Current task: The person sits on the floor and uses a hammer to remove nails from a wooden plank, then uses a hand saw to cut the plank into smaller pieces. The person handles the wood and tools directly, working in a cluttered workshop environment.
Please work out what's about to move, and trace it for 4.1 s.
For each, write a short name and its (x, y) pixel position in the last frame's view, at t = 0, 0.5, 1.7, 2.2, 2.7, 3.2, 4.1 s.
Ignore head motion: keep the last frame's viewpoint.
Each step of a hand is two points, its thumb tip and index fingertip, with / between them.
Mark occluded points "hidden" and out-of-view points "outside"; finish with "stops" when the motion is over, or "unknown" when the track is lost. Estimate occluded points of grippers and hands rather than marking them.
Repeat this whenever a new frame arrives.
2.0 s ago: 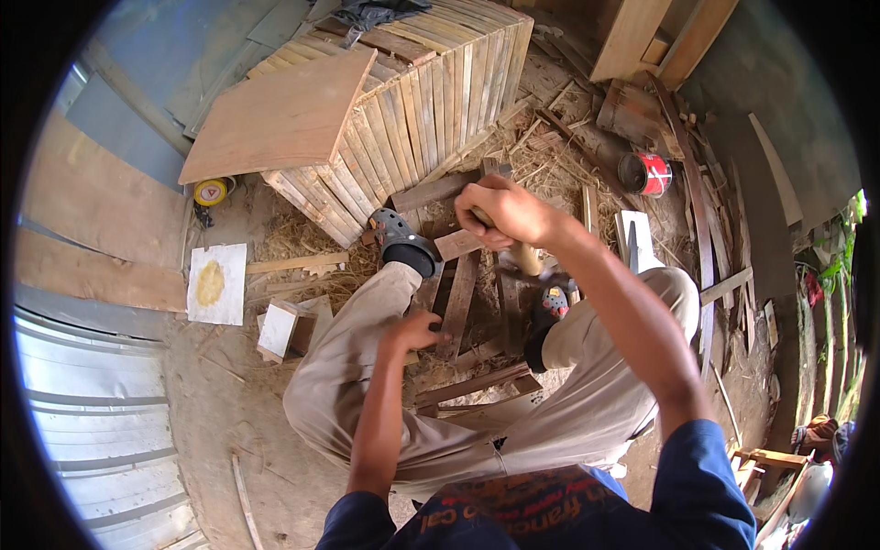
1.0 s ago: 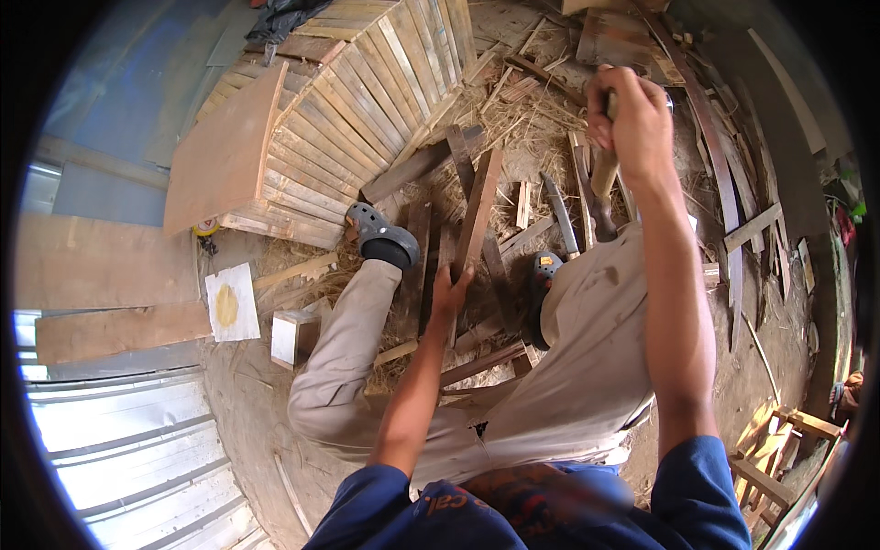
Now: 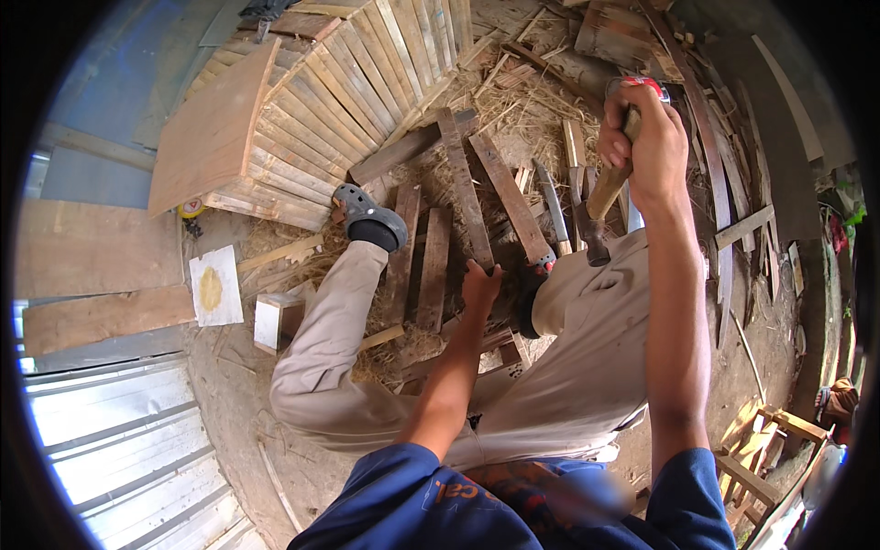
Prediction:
claw hammer with wooden handle: (606, 188) (593, 188) (570, 201) (568, 202) (550, 198) (525, 207) hidden
long dark plank with white stripe: (467, 199) (442, 207) (466, 229) (466, 219) (463, 220) (438, 174) (384, 206)
left hand: (503, 267)/(472, 265) (454, 256)/(444, 260) (469, 288)/(453, 282) (491, 287)/(454, 269) (472, 272)/(454, 251) (437, 275)/(446, 225) (325, 177)/(363, 146)
right hand: (624, 87)/(615, 116) (600, 84)/(592, 114) (562, 99)/(558, 138) (558, 101)/(554, 140) (533, 103)/(532, 142) (436, 135)/(479, 115) (424, 238)/(429, 185)

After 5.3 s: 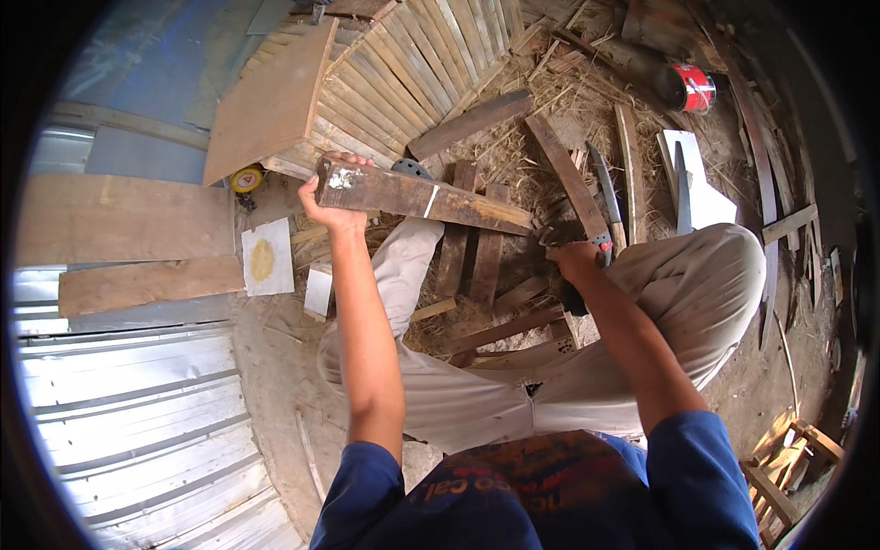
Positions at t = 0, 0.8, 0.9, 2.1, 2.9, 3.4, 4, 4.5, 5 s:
claw hammer with wooden handle: (553, 243) (521, 219) (523, 222) (530, 225) (529, 239) (531, 229) (527, 208) (531, 207) (525, 223)
long dark plank with white stripe: (426, 199) (446, 177) (447, 175) (458, 166) (454, 161) (463, 160) (455, 160) stops
left hand: (309, 180)/(336, 151) (352, 113)/(383, 100) (355, 109)/(386, 97) (378, 90)/(400, 84) (370, 91)/(395, 85) (384, 84)/(403, 81) (369, 92)/(395, 84) stops
right hand: (562, 263)/(563, 254) (512, 229)/(524, 230) (511, 231)/(520, 232) (523, 236)/(533, 233) (528, 248)/(539, 246) (526, 234)/(538, 235) (519, 219)/(527, 219) (523, 220)/(528, 219) (520, 230)/(529, 233)

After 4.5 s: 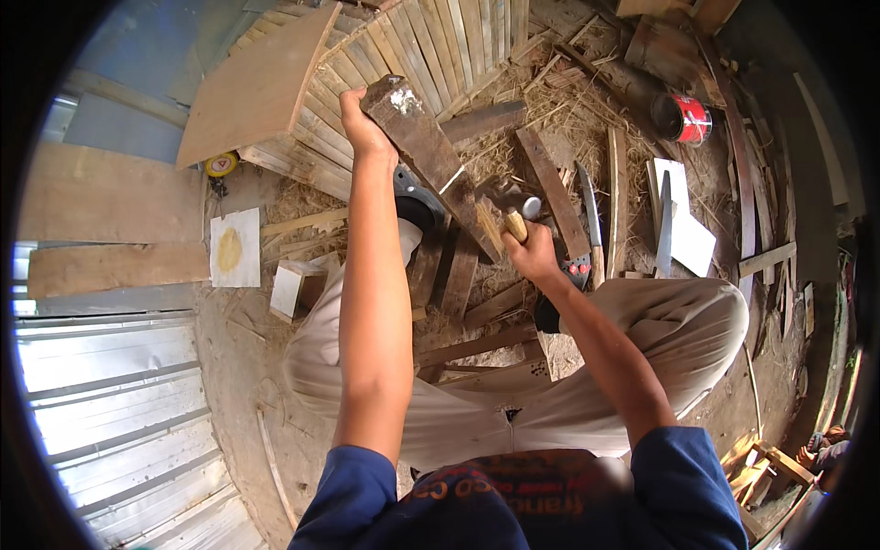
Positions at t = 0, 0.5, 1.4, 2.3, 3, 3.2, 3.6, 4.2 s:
claw hammer with wooden handle: (514, 224) (507, 239) (501, 244) (516, 252) (533, 233) (529, 235) (533, 250) (517, 275)
long dark plank with white stripe: (441, 170) (443, 172) (412, 182) (455, 193) (459, 196) (455, 198) (435, 201) (407, 218)
left hand: (357, 87)/(387, 81) (362, 87)/(389, 83) (304, 127)/(329, 112) (407, 93)/(390, 112) (447, 122)/(390, 116) (450, 126)/(393, 119) (399, 127)/(337, 125) (326, 176)/(296, 175)
right hand: (505, 236)/(510, 235) (500, 247)/(510, 250) (496, 243)/(505, 268) (507, 234)/(508, 240) (527, 205)/(527, 218) (523, 207)/(524, 220) (525, 232)/(528, 234) (506, 262)/(508, 265)

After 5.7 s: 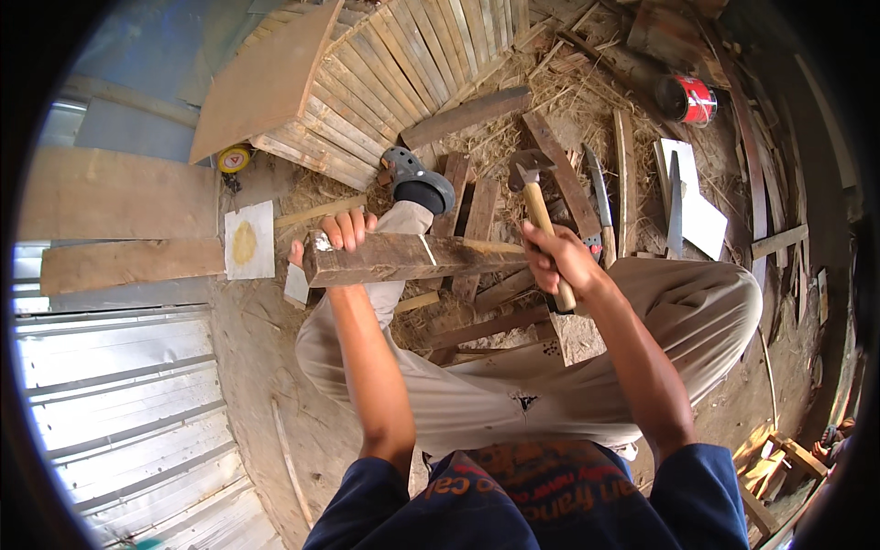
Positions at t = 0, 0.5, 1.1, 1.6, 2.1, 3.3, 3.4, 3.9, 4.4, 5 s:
claw hammer with wooden handle: (542, 224) (526, 274) (524, 290) (545, 276) (556, 279) (641, 255) stops
long dark plank with white stripe: (419, 256) (412, 262) (434, 279) (419, 259) (413, 253) (415, 262) (418, 262) (429, 258) (612, 150) (563, 158)
short flat brown plank: (477, 224) (477, 224) (477, 224) (477, 224) (477, 224) (477, 224) (477, 224) (477, 224) (482, 223) (444, 176)
left hand: (285, 238)/(333, 231) (279, 249)/(314, 246) (297, 287)/(346, 294) (269, 265)/(304, 244) (280, 263)/(293, 242) (325, 274)/(343, 246) (320, 280)/(343, 246) (324, 276)/(364, 218) (487, 263)/(464, 247) (427, 210)/(465, 191)
right hand: (523, 231)/(524, 249) (524, 277)/(530, 288) (519, 287)/(519, 293) (535, 270)/(531, 273) (545, 271)/(543, 273) (644, 240)/(641, 231) (635, 233)/(636, 222) (475, 282)/(481, 240) (564, 205)/(587, 177) (535, 241)/(570, 188)

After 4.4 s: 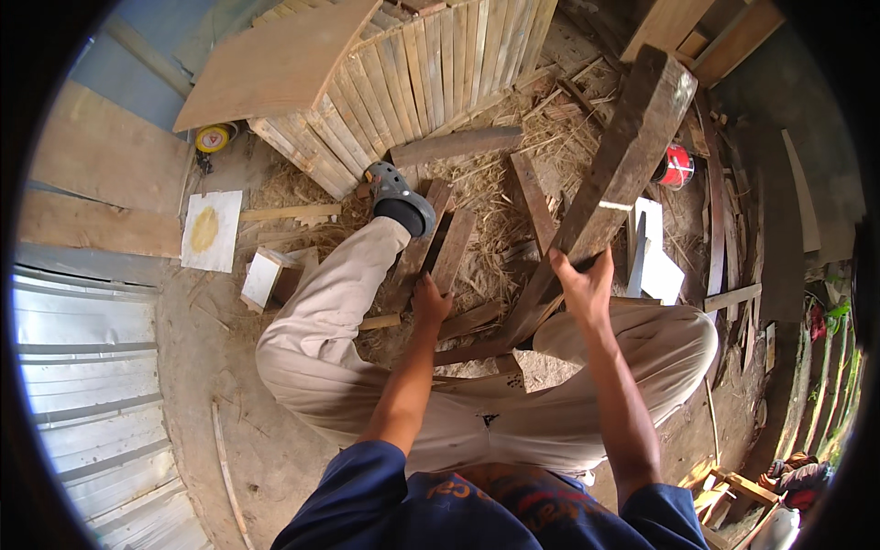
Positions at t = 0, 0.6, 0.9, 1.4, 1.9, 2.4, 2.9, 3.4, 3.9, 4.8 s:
long dark plank with white stripe: (605, 206) (560, 207) (536, 196) (487, 220) (504, 221) (541, 238) (533, 242) (515, 228) (543, 221) (564, 226)
short flat brown plank: (451, 252) (436, 202) (422, 196) (424, 169) (447, 195) (471, 269) stops
short thick brown plank: (421, 241) (421, 241) (421, 241) (421, 241) (421, 241) (421, 241) (431, 243) (458, 167) (482, 183) (584, 198)
left hand: (451, 292)/(430, 273) (416, 232)/(453, 220) (404, 234)/(437, 221) (469, 254)/(458, 219) (467, 233)/(451, 225) (447, 269)/(416, 260) (435, 285)/(420, 278) (455, 248)/(462, 233) (478, 275)/(487, 244) (513, 306)/(517, 255)
right hand: (553, 250)/(576, 226) (523, 280)/(559, 234) (515, 284)/(548, 228) (487, 298)/(501, 249) (503, 264)/(520, 236) (532, 260)/(549, 250) (528, 257)/(546, 248) (512, 263)/(536, 240) (535, 260)/(541, 232) (540, 260)/(547, 229)

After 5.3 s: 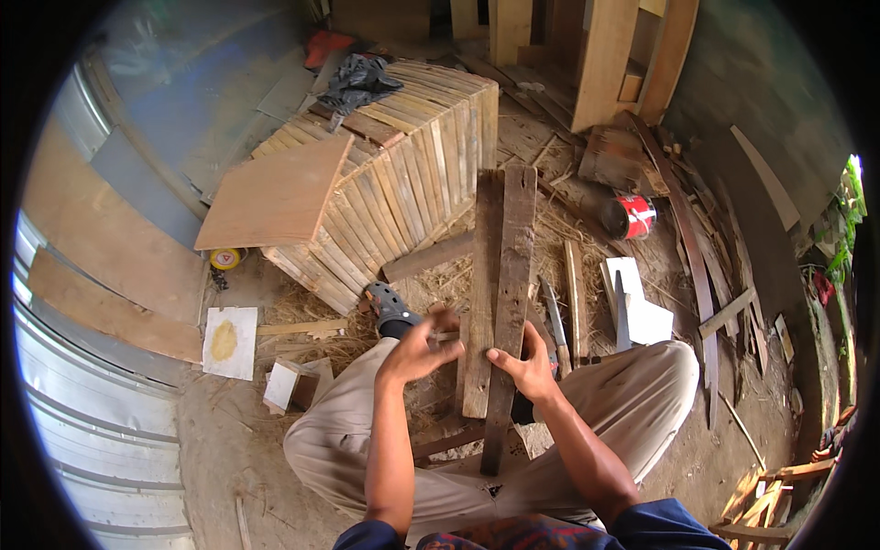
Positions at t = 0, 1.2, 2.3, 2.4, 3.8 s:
long dark plank with white stripe: (512, 309) (456, 298) (384, 325) (379, 329) (389, 344)
short thick brown plank: (481, 296) (164, 362) (323, 369) (330, 361) (280, 404)
left hand: (465, 348)/(459, 310) (454, 358)/(412, 295) (342, 335)/(349, 299) (316, 333)/(335, 298) (329, 337)/(319, 335)
right hand: (489, 352)/(502, 322) (458, 407)/(462, 341) (453, 420)/(467, 321) (454, 424)/(468, 314) (439, 388)/(445, 327)

